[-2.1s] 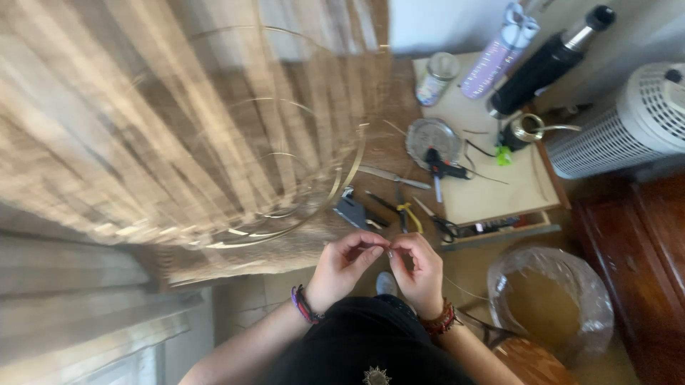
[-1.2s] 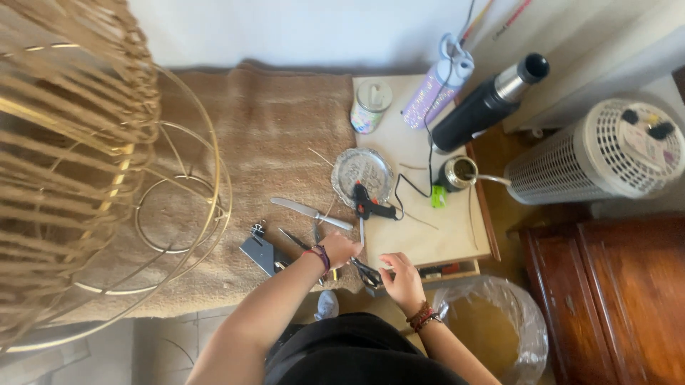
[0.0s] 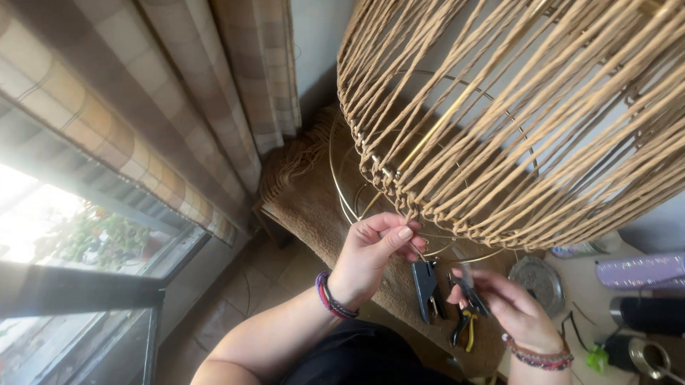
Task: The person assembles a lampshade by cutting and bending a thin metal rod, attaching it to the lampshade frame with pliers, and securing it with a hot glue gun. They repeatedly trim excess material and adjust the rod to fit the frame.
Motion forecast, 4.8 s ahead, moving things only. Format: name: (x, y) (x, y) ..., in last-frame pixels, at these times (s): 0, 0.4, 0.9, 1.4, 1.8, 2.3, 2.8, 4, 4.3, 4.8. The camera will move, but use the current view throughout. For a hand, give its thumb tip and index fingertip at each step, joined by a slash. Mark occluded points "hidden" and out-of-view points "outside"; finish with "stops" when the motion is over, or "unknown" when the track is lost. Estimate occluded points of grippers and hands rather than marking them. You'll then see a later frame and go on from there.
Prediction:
black-handled scissors: (470, 291) (471, 287) (468, 265) (441, 246) (435, 242) (432, 238) (426, 240) (455, 272) (483, 317) (482, 350)
short piece of brown paper cord: (415, 244) (410, 248) (400, 243) (396, 242) (398, 243) (398, 242) (398, 241) (404, 265) (461, 302) (518, 330)
left hand: (410, 231)/(413, 229) (402, 237)/(416, 237) (398, 236)/(398, 240) (399, 236)/(395, 242) (398, 237)/(397, 239) (399, 237)/(397, 242) (399, 240)/(402, 243) (413, 255)/(419, 255) (469, 295)/(477, 295) (522, 317)/(520, 313)
right hand: (480, 290)/(455, 273) (472, 315)/(460, 278) (465, 299)/(441, 245) (443, 275)/(418, 230) (437, 277)/(413, 231) (436, 266)/(413, 222) (428, 278)/(411, 228) (444, 300)/(442, 268) (464, 350)/(469, 322) (471, 366)/(480, 360)

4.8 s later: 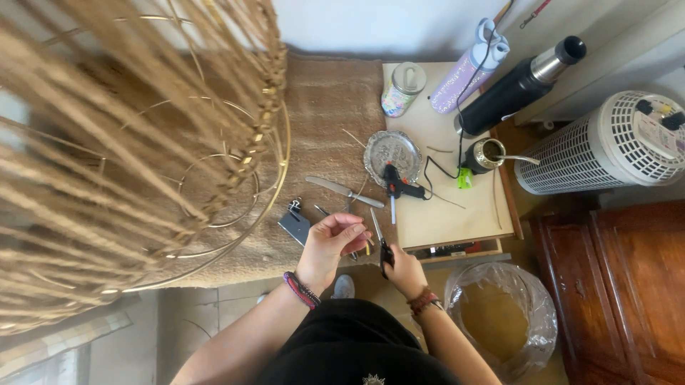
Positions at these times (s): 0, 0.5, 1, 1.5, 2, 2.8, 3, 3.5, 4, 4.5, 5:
black-handled scissors: (383, 246) (381, 230) stops
short piece of brown paper cord: (366, 237) (397, 207) (425, 208) (414, 235) (370, 289) (369, 289) (386, 294) (401, 291) (393, 276) (376, 288) (366, 288)
left hand: (362, 225)/(361, 221) (392, 203)/(393, 198) (411, 209)/(412, 204) (401, 240)/(402, 235) (359, 300)/(362, 290) (353, 275)/(364, 293) (376, 293)/(379, 304) (396, 296)/(401, 300) (391, 280)/(375, 281) (366, 299)/(362, 294) (369, 301)/(360, 296)
right hand: (383, 264)/(388, 253) (386, 231)/(387, 226) (435, 211)/(440, 208) (422, 235)/(428, 228) (379, 290)/(380, 280) (379, 292)/(384, 290) (392, 298)/(396, 291) (409, 296)/(409, 289) (401, 271)/(408, 271) (380, 274)/(388, 278) (371, 290)/(366, 286)

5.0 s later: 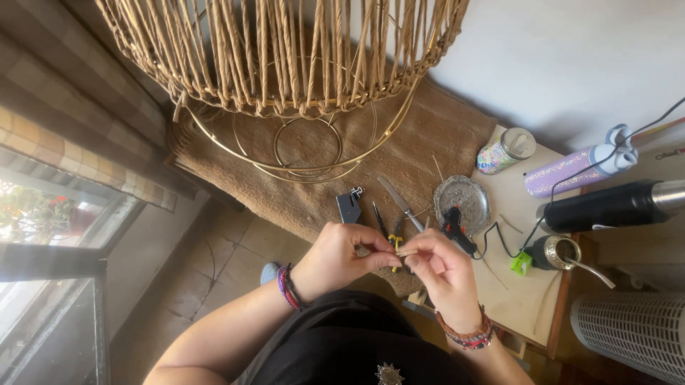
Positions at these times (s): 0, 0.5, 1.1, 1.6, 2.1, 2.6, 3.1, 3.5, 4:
black-handled scissors: (426, 246) (426, 246) (426, 246) (426, 246) (415, 253) (408, 259) (411, 257) (422, 260) (450, 271)
long strand of brown paper cord: (438, 169) (438, 169) (438, 169) (438, 169) (438, 169) (425, 176) (413, 183) (420, 214) (434, 219)
left hand: (399, 264)/(392, 259) (405, 271)/(404, 262) (404, 259)/(406, 257) (361, 256)/(359, 257) (405, 222)/(411, 219) (429, 172)/(433, 173) (391, 178)/(391, 181) (394, 212)/(397, 215) (413, 208)/(414, 210)
right hand: (407, 256)/(403, 253) (423, 245)/(416, 248) (422, 246)/(415, 248) (430, 249)/(423, 245) (409, 267)/(421, 257) (407, 274)/(413, 268) (406, 273)/(416, 265) (417, 275)/(416, 259) (445, 292)/(430, 276)

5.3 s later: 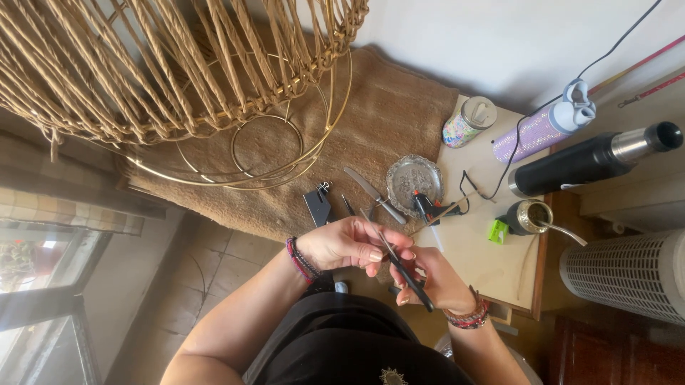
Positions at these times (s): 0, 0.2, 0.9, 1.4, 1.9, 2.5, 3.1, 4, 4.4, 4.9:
black-handled scissors: (400, 267) (401, 264) (406, 230) (391, 237) (386, 243) stops
long strand of brown paper cord: (430, 222) (432, 221) (373, 189) (369, 162) stops
short piece of brown paper cord: hidden hidden hidden hidden (400, 221) (391, 282) (314, 296) (345, 294) (366, 280) (382, 288)
left hand: (380, 258)/(407, 241) (383, 256)/(412, 239) (380, 206)/(397, 187) (368, 198)/(379, 175) (399, 211)/(395, 205) (380, 282)/(377, 277) (294, 291)/(303, 301) (328, 296)/(340, 292) (359, 281)/(353, 285) (380, 297)/(371, 299)
right hand: (391, 304)/(399, 281) (393, 296)/(393, 270) (386, 244)/(392, 234) (394, 252)/(400, 241) (401, 228)/(410, 215) (403, 282)/(401, 288) (327, 297)/(329, 293) (363, 287)/(361, 324) (372, 286)/(378, 274) (389, 287)/(397, 306)

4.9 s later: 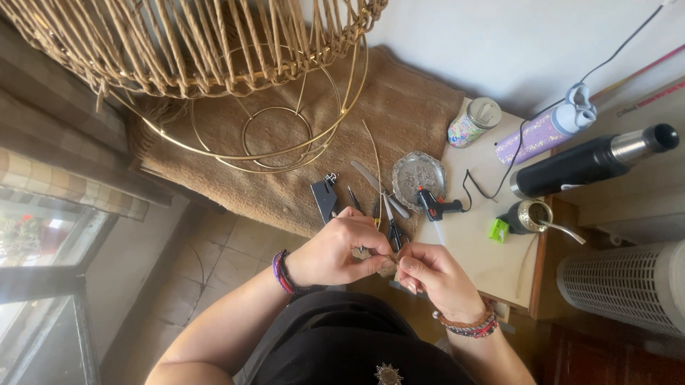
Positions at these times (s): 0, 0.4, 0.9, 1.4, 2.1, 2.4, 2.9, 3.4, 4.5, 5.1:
short piece of brown paper cord: (393, 259) (394, 253) (414, 216) (412, 209) (411, 212) (407, 211) (402, 210) (405, 209) (412, 204) (413, 205)
left hand: (392, 263)/(383, 266) (389, 246)/(375, 253) (406, 211)/(399, 216) (410, 208)/(403, 206) (402, 213)/(403, 207) (398, 213)/(401, 210) (379, 217)/(393, 223) (405, 209)/(405, 207) stops
right hand: (399, 260)/(406, 279) (420, 235)/(403, 262) (424, 220)/(419, 237) (420, 213)/(421, 225) (422, 216)/(418, 210) (417, 214)/(413, 210) (415, 210)/(411, 215) (411, 217)/(408, 224) (412, 216)/(410, 220) (418, 214)/(414, 216)

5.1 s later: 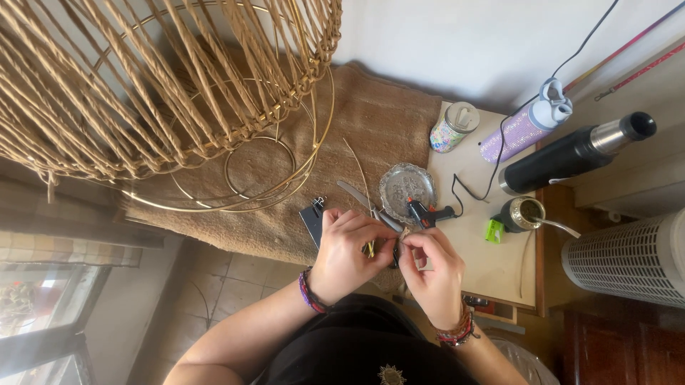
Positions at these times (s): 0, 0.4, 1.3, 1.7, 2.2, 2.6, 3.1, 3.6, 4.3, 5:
short piece of brown paper cord: (400, 236) (396, 230) (392, 232) (393, 238) (385, 243) (382, 247) (383, 243) (383, 254) (377, 250) (386, 249)
left hand: (393, 240)/(392, 240) (395, 238)/(392, 229) (386, 241)/(385, 235) (399, 243)/(392, 240) (388, 251)/(372, 257) (389, 258)/(380, 271) (400, 251)/(387, 260) (378, 258)/(376, 277) (386, 264)/(375, 276) (385, 242)/(376, 262)
right hand: (407, 244)/(403, 246) (402, 241)/(399, 245) (402, 236)/(397, 247) (406, 240)/(402, 243) (386, 242)/(387, 241) (388, 234)/(393, 247) (387, 232)/(400, 244) (387, 230)/(393, 245) (380, 228)/(385, 238) (386, 222)/(391, 229)

